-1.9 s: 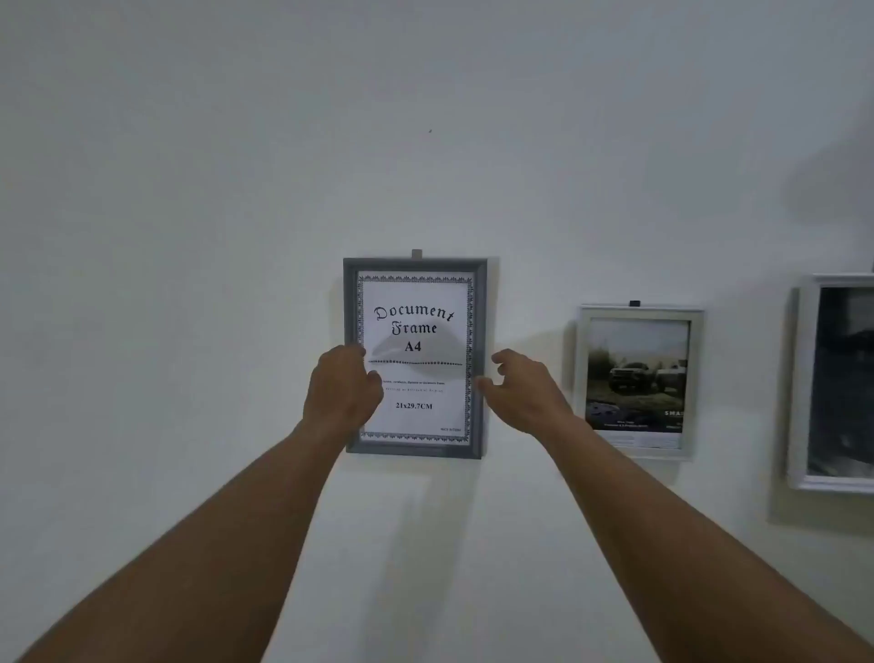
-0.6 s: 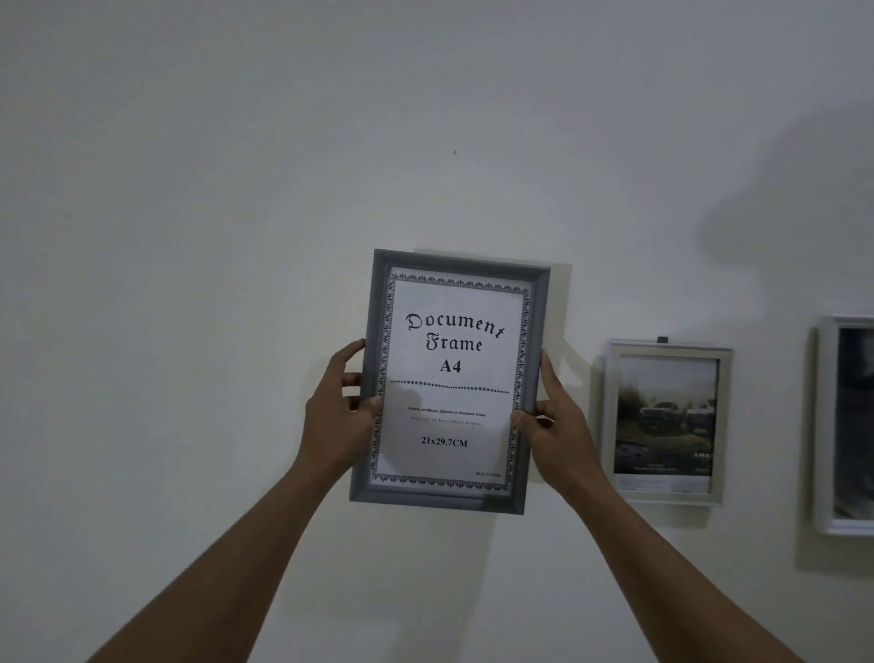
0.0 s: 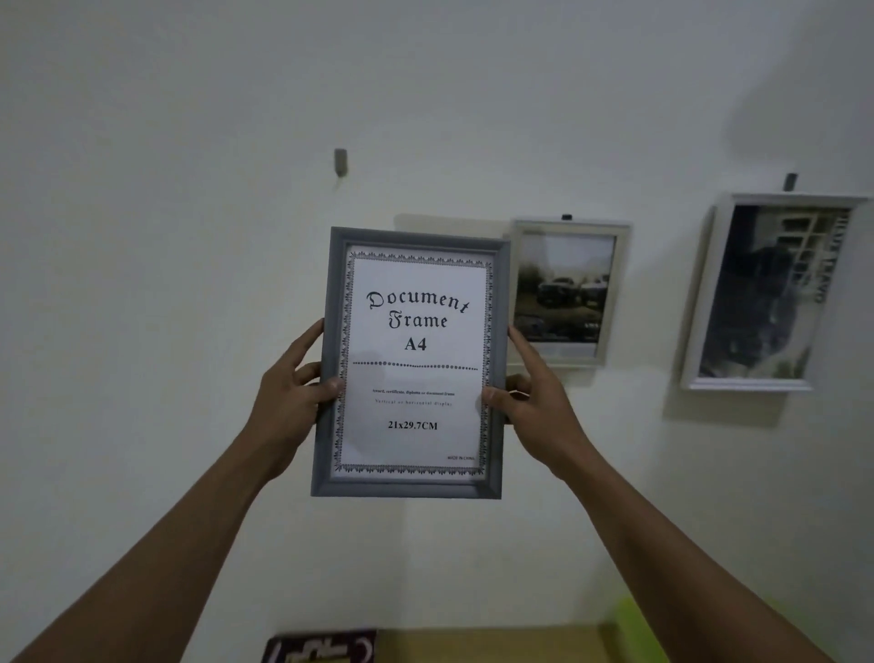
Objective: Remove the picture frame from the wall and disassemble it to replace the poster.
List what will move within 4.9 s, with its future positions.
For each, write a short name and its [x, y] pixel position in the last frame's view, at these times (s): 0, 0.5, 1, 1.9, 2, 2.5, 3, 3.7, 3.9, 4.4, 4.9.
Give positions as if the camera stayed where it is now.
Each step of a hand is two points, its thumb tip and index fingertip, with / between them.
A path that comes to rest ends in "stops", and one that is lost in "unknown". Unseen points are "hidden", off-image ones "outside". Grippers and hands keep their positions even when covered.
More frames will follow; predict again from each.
gray picture frame: [414, 361] [486, 563] outside outside outside outside outside stops
white "Document Frame A4" sheet: [414, 361] [486, 563] outside [562, 602] [568, 605] [563, 637] outside outside stops
left hand: [341, 382]/[329, 318] [415, 587]/[400, 522] outside outside outside outside outside outside outside outside outside
right hand: [485, 386]/[507, 321] [561, 592]/[567, 515] outside outside/[557, 621] outside/[576, 619] outside outside outside outside outside outside

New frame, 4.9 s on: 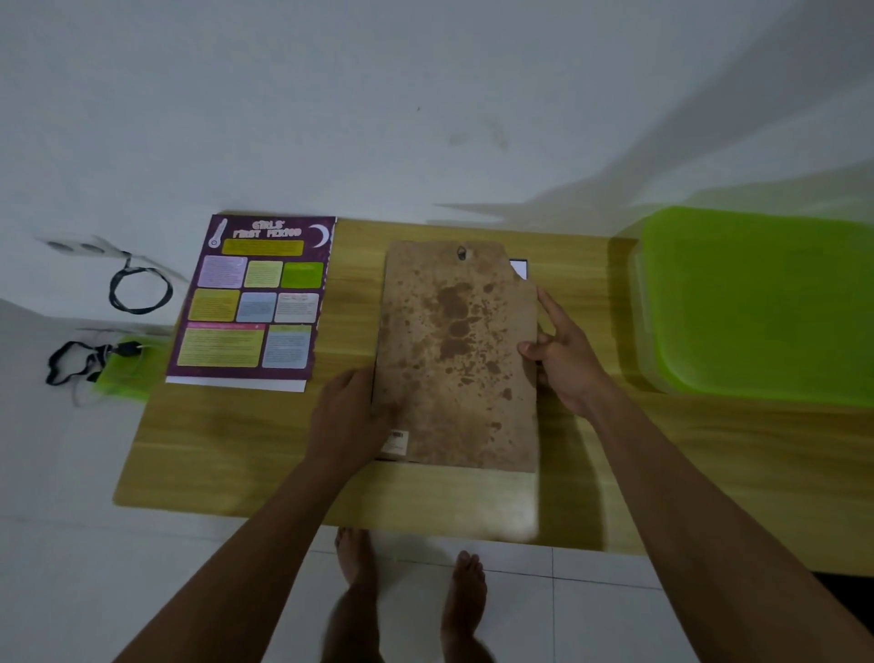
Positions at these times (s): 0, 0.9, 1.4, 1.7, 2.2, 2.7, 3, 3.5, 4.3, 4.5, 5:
stained brown backing board: [456, 353] [451, 327] [572, 340] [683, 346] [765, 322] stops
white "Document Frame A4" sheet: [519, 269] [519, 269] [519, 269] [519, 269] [519, 269] [519, 269] [519, 269] [519, 269] [519, 269] [454, 355] [454, 354]
left hand: [400, 395]/[379, 367] [383, 360]/[365, 302] [474, 357]/[479, 309] [593, 356]/[600, 301] [723, 335]/[695, 285] [741, 336]/[709, 284] [738, 352]/[705, 298] [615, 341]/[578, 299] [412, 414]/[388, 363] [412, 417]/[389, 365] [408, 408]/[381, 355]
right hand: [525, 350]/[536, 291] [533, 313]/[545, 286] [658, 349]/[687, 297] [780, 357]/[808, 310] [848, 322]/[860, 287] [835, 333]/[841, 306] [833, 338]/[839, 312] [715, 320]/[718, 322] [487, 404]/[529, 369] [495, 400]/[521, 368] [513, 379]/[506, 362]

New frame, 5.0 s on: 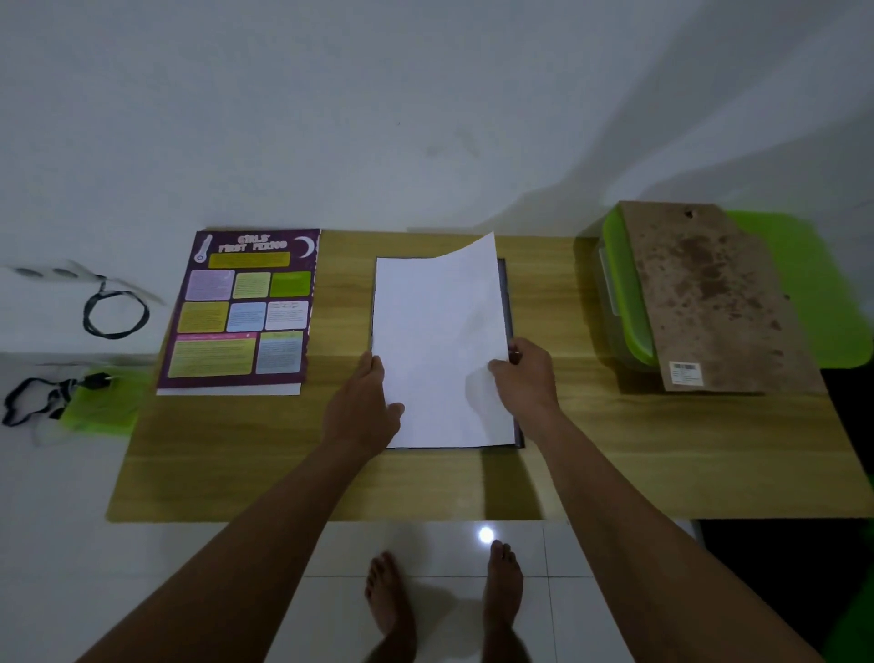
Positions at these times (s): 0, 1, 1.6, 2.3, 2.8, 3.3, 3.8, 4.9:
white "Document Frame A4" sheet: [442, 349] [449, 351] [454, 332] [476, 225] [495, 388] [574, 484] [592, 475] [620, 459]
left hand: [403, 401]/[374, 352] [404, 385]/[381, 370] [389, 345]/[387, 341] [451, 328]/[458, 286] [434, 381]/[427, 336] [546, 479]/[546, 413] [592, 483]/[568, 430] [426, 371]/[386, 336]
right hand: [500, 365]/[492, 350] [517, 368]/[506, 328] [514, 354]/[507, 310] [464, 255]/[461, 225] [592, 360]/[598, 303] [671, 466]/[655, 419] [647, 476]/[659, 425] [487, 370]/[498, 333]

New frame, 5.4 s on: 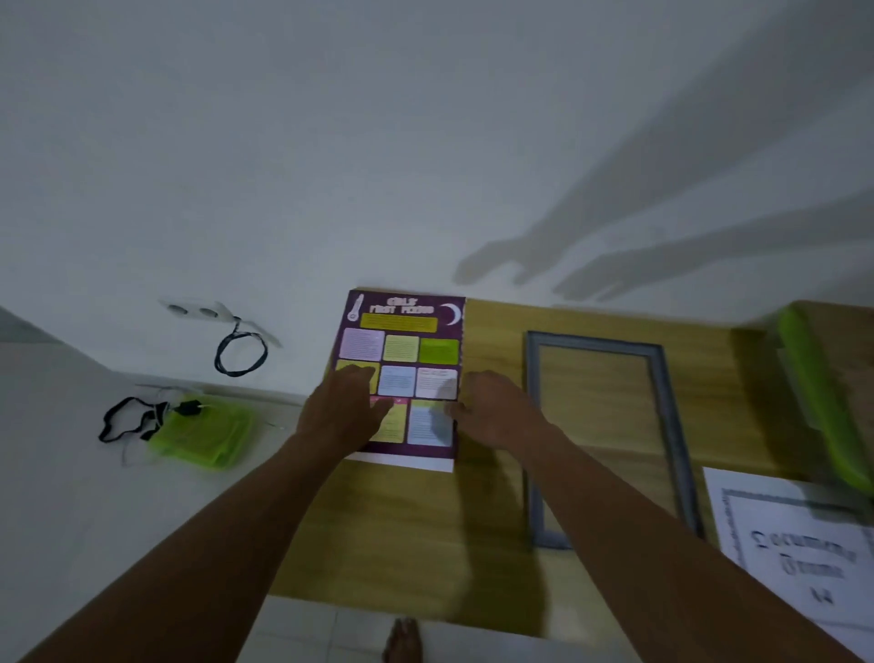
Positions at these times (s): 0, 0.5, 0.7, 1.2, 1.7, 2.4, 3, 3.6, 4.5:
purple poster with colored boxes: [399, 373] [396, 370] [396, 368] [398, 361] [428, 353] [673, 447] [628, 461] [617, 445] [616, 442]
left hand: [392, 400]/[380, 374] [366, 399]/[357, 368] [367, 398]/[357, 367] [361, 380]/[354, 350] [366, 348]/[369, 333] [652, 431]/[607, 378] [596, 424]/[580, 389] [593, 444]/[577, 389] [687, 394]/[655, 368]
right hand: [446, 402]/[453, 394] [430, 380]/[446, 372] [431, 379]/[448, 363] [449, 366]/[445, 353] [484, 367]/[487, 357] [708, 401]/[681, 372] [676, 423]/[689, 385] [629, 439]/[642, 399] [745, 421]/[754, 394]

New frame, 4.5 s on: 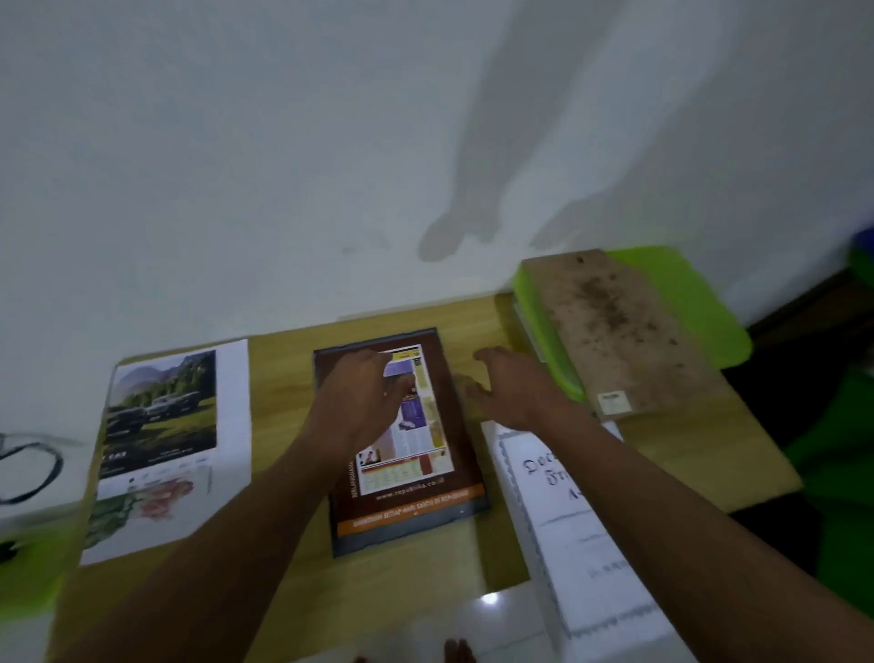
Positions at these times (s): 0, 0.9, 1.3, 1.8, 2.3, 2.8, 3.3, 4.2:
stained brown backing board: [617, 328] [589, 335] [589, 339] [508, 344] [390, 396] [398, 432] [398, 438] [400, 441]
left hand: [408, 375]/[390, 358] [590, 349]/[576, 337] [594, 341]/[546, 319] [498, 373]/[467, 340] [346, 435]/[312, 401] [352, 466]/[328, 437] [364, 459]/[335, 423] [394, 452]/[352, 386]
right hand: [464, 380]/[477, 354] [671, 350]/[675, 334] [662, 361]/[666, 324] [601, 381]/[606, 328] [442, 417]/[452, 363] [453, 455]/[455, 399] [432, 433]/[453, 397] [408, 434]/[428, 384]

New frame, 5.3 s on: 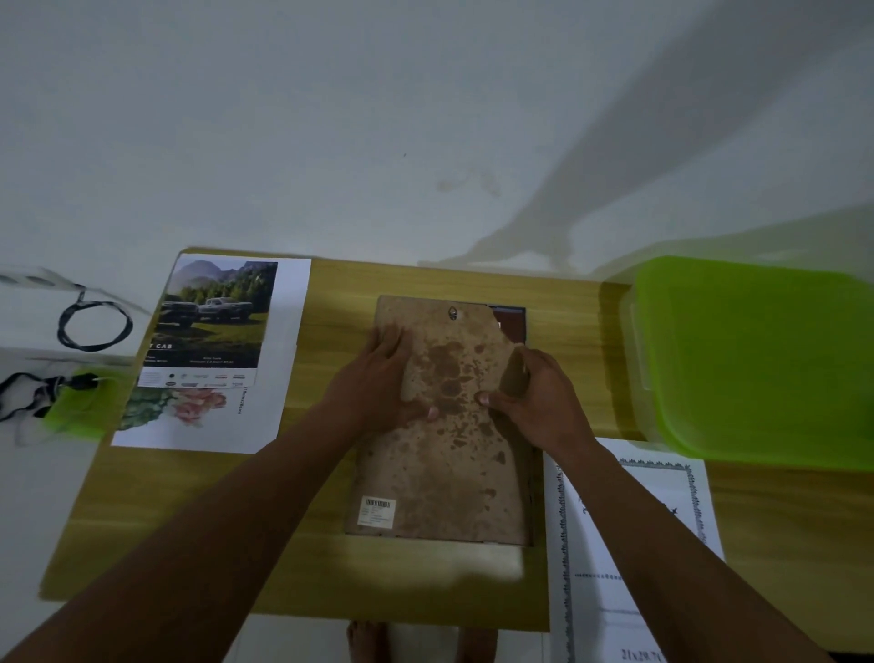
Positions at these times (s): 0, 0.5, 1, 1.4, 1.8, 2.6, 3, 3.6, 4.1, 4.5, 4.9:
gray picture frame: [442, 417] [442, 417] [442, 417] [442, 417] [442, 417] [442, 417] [438, 406] [413, 379] [529, 467] [485, 439] outside
stained brown backing board: [442, 417] [444, 416] [444, 417] [443, 411] [442, 412] [439, 409] [438, 408] [418, 382] hidden hidden hidden
purple poster with colored boxes: [512, 325] [512, 325] [512, 325] [512, 325] [512, 325] [512, 325] [502, 323] [503, 308] [503, 400] [467, 386] outside
left hand: [438, 410]/[404, 322] [441, 409]/[409, 329] [443, 412]/[411, 329] [429, 454]/[413, 338] [390, 492]/[399, 387] [428, 490]/[425, 397] [392, 442]/[351, 392] [381, 428]/[355, 338] [632, 616]/[587, 452] [318, 378]/[268, 256] unknown
right hand: [478, 398]/[512, 352] [466, 415]/[504, 361] [463, 425]/[494, 350] [456, 439]/[488, 362] [446, 485]/[484, 385] [461, 477]/[483, 394] [483, 453]/[514, 379] [470, 380]/[483, 353] [594, 351]/[606, 293] [732, 376]/[786, 206] unknown

